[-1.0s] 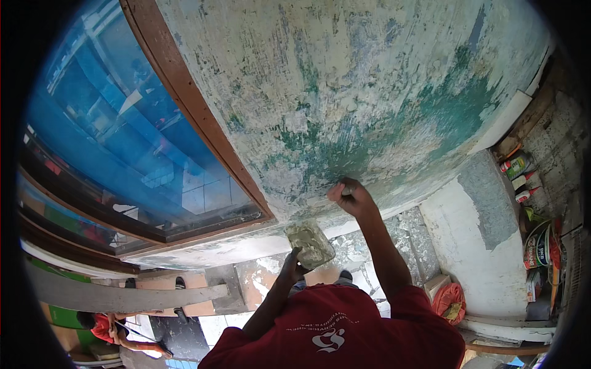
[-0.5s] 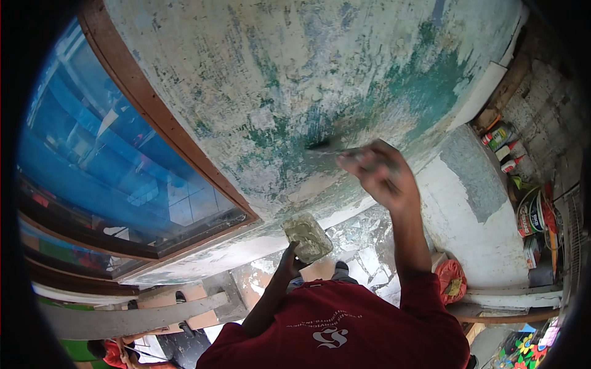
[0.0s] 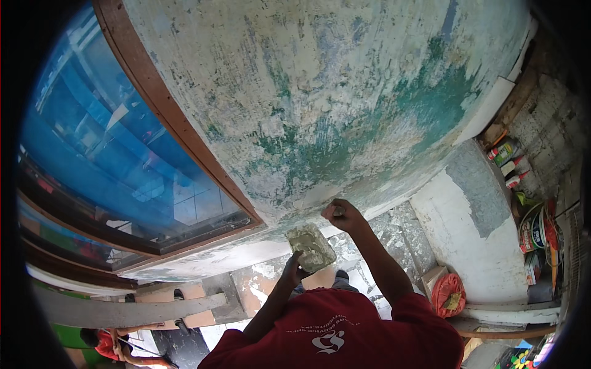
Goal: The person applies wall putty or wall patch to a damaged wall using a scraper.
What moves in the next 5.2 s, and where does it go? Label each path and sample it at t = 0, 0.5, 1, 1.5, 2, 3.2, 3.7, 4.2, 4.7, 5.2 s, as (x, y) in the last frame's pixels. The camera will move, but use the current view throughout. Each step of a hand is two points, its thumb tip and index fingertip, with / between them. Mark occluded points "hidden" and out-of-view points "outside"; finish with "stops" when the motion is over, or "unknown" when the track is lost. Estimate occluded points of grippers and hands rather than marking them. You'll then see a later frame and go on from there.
metal putty scraper: (331, 211) (342, 167) (362, 203) (347, 169) (402, 163) (355, 143) (329, 209) (327, 185) (390, 169) (332, 195)
left hand: (303, 257)/(307, 249) (301, 248)/(308, 244) (302, 245)/(312, 244) (301, 257)/(296, 243) (299, 245)/(309, 243) (293, 252)/(299, 246) (301, 251)/(306, 243) (297, 250)/(304, 246) (302, 247)/(312, 247) (298, 255)/(305, 248)
right hand: (335, 201)/(332, 204) (357, 145)/(350, 152) (372, 208)/(367, 206) (353, 157)/(350, 161) (418, 194)/(402, 175) (403, 166)/(370, 139) (332, 206)/(329, 205) (330, 171)/(325, 176) (404, 195)/(390, 184) (338, 182)/(333, 186)

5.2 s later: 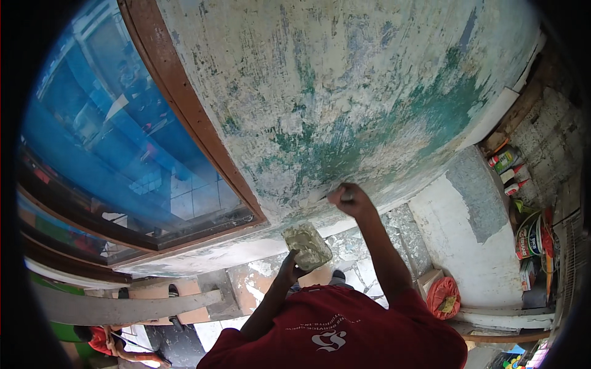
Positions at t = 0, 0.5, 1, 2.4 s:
rectangular plastic tub of putty: (307, 246) (310, 247) (307, 248) (328, 250)
metal putty scraper: (336, 195) (351, 164) (349, 219) (375, 233)
left hand: (299, 254)/(304, 247) (299, 250)/(308, 246) (298, 256)/(304, 250) (318, 256)/(324, 253)
right hand: (342, 182)/(337, 186) (365, 145)/(358, 149) (348, 216)/(346, 215) (377, 241)/(374, 236)

